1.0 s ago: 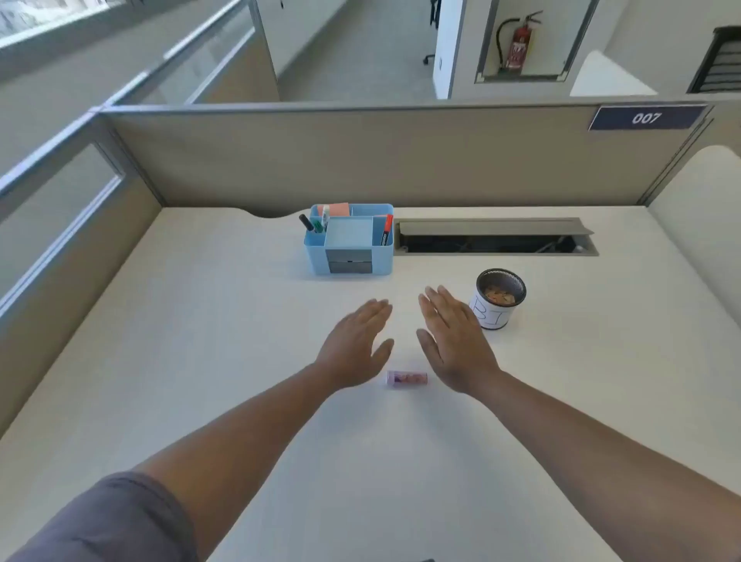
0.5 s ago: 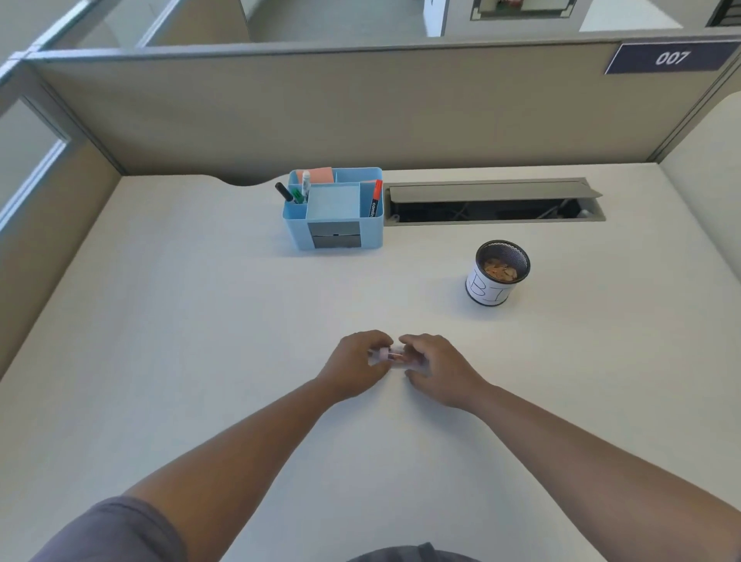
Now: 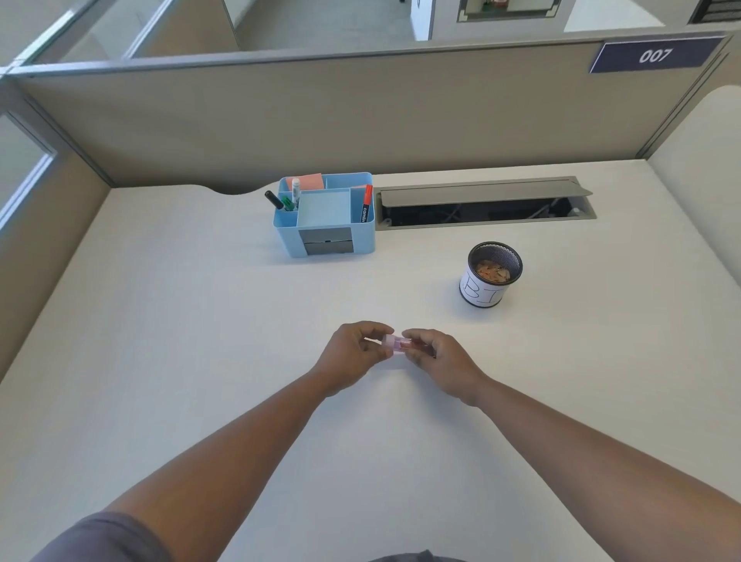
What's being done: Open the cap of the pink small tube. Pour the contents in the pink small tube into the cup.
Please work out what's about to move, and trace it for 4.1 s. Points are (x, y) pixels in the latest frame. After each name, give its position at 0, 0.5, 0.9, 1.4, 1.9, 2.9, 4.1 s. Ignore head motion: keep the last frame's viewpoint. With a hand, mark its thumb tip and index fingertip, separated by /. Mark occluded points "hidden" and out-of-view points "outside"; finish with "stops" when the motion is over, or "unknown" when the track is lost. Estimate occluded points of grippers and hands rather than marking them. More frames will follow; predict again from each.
small pink translucent tube: (402, 344) (403, 343) (403, 343) (404, 344) (406, 338) (514, 271) (509, 255)
small pink tube cap: (388, 341) (387, 340) (388, 338) (392, 337) (390, 318) (406, 313) (407, 312)
left hand: (392, 347)/(391, 336) (389, 348)/(390, 335) (388, 347)/(389, 334) (391, 337)/(392, 327) (392, 319)/(392, 315) (407, 312)/(408, 317) (403, 312)/(406, 317)
right hand: (408, 353)/(403, 340) (405, 354)/(399, 342) (406, 354)/(400, 340) (407, 355)/(403, 343) (409, 353)/(409, 342) (516, 281)/(517, 263) (514, 261)/(515, 249)

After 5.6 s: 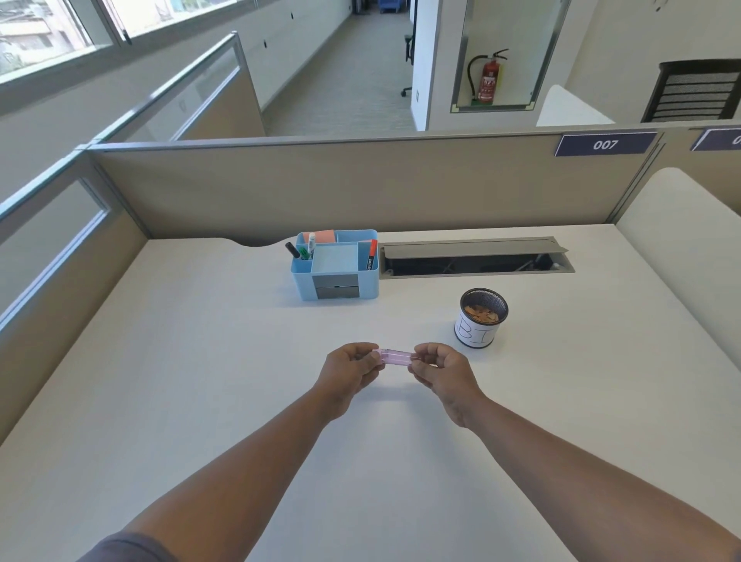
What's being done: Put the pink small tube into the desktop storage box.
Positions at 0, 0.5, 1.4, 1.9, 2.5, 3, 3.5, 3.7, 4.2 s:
small pink translucent tube: (398, 358) (400, 356) (398, 353) (397, 352) (397, 347) (380, 330) (342, 264) stops
small pink tube cap: (381, 356) (381, 354) (382, 352) (381, 351) (381, 345) (364, 325) (328, 261) (323, 259) (322, 265)
left hand: (376, 354)/(377, 351) (375, 351)/(378, 351) (376, 350)/(378, 346) (376, 349)/(380, 346) (378, 344)/(380, 341) (364, 351)/(360, 334) (357, 341)/(361, 326) (356, 332)/(360, 319) (354, 328)/(358, 316)
right hand: (412, 367)/(413, 354) (414, 366)/(413, 353) (414, 360)/(410, 348) (413, 355)/(410, 347) (408, 351)/(409, 344) (392, 339)/(392, 335) (354, 268)/(353, 266) (350, 265)/(348, 260) (350, 266)/(350, 257)

